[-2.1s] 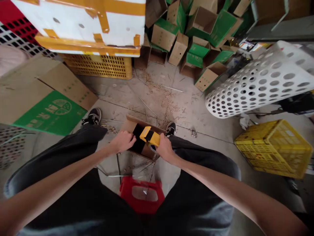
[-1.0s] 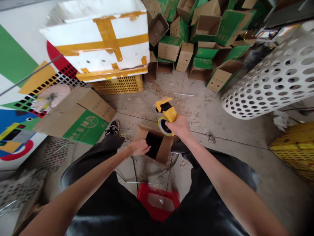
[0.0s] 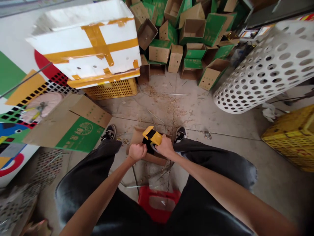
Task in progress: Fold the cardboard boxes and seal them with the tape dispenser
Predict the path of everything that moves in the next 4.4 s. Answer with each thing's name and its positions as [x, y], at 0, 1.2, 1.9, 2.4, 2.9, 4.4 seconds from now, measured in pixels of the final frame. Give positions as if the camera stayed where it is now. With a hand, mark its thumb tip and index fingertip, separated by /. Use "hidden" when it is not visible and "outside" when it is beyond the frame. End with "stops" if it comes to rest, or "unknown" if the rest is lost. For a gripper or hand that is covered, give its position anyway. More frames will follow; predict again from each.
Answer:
yellow tape dispenser: [153, 137] hidden [156, 134] [148, 136] [146, 138] hidden
small brown and green cardboard box: [149, 147] [148, 149] [148, 150] [149, 150] [149, 151] [157, 153]
left hand: [146, 145]/[143, 150] [146, 141]/[148, 136] [146, 140]/[148, 134] [139, 140]/[134, 131] [136, 140]/[135, 134] [142, 143]/[139, 136]

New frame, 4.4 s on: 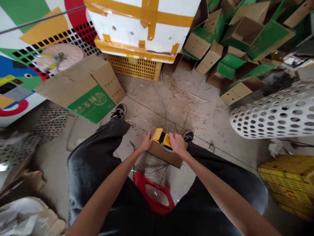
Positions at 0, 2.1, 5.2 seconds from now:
left hand: [154, 136]/[153, 128] [134, 121]/[133, 125] unknown

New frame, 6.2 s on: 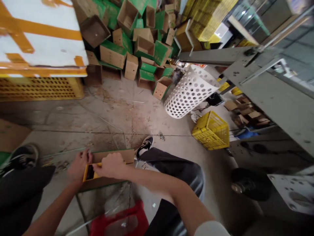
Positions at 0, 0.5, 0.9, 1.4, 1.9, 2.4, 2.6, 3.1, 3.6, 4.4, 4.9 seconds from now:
yellow tape dispenser: [92, 171] [114, 161] [111, 162] [119, 157] [164, 156] [148, 155] [144, 157] [145, 139] [90, 134] [101, 122] [108, 115]
small brown and green cardboard box: [108, 169] [112, 163] [113, 162] [112, 162] [112, 163] [111, 163] [111, 162] [112, 162] [110, 166] [100, 160] [93, 182]
left hand: [89, 154]/[91, 151] [90, 150]/[91, 143] [103, 145]/[103, 146] [105, 145]/[104, 148] [104, 146]/[103, 149] [104, 146]/[104, 149] [104, 146]/[104, 149] [104, 146]/[104, 148] [127, 176]/[127, 158] [99, 171]/[117, 155] [114, 189]/[105, 169]
right hand: [89, 168]/[105, 163] [116, 154]/[127, 157] [112, 159]/[123, 156] [125, 163]/[124, 153] [168, 162]/[164, 152] [149, 160]/[149, 155] [135, 163]/[136, 159] [140, 143]/[146, 139] [88, 150]/[99, 132] [97, 136]/[107, 123] [102, 127]/[114, 116]

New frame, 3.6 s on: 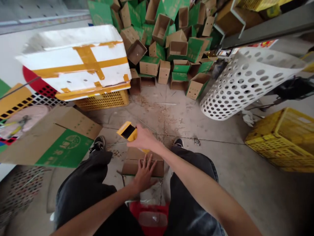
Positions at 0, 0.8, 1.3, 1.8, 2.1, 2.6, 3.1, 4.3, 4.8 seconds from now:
yellow tape dispenser: [129, 132] [136, 124] [141, 117] [141, 117] [138, 116] [136, 117] [140, 117] stops
small brown and green cardboard box: [143, 163] [136, 156] [131, 173] [127, 153] [122, 149] [126, 149] [125, 150] [127, 148] [127, 148]
left hand: [157, 176]/[157, 158] [135, 165]/[149, 154] [146, 185]/[140, 164] [115, 146]/[116, 138] [110, 139]/[110, 134] [123, 146]/[113, 136] [120, 143]/[112, 133] [121, 147]/[118, 128] [122, 147]/[117, 128]
right hand: [127, 144]/[135, 131] [133, 134]/[141, 125] [137, 127]/[146, 118] [137, 127]/[145, 118] [134, 126]/[142, 117] [132, 127]/[140, 118] [136, 128]/[144, 117] [138, 128]/[147, 118] [139, 129]/[147, 119]

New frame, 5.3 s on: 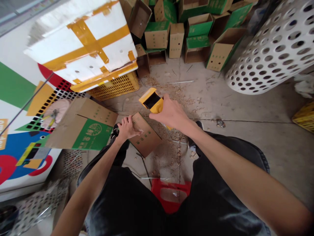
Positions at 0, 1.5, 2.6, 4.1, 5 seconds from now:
left hand: [142, 132]/[132, 116] [137, 123]/[135, 120] [139, 136]/[139, 119] [137, 131]/[135, 113] [138, 130]/[138, 112]

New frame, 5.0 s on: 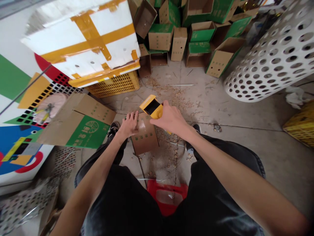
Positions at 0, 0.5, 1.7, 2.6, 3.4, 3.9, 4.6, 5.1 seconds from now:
small brown and green cardboard box: [144, 134] [145, 134] [141, 135] [137, 137] stops
left hand: [137, 129]/[138, 112] [140, 128]/[139, 112] [145, 128]/[137, 114] [140, 130]/[139, 119] [140, 129]/[139, 119] stops

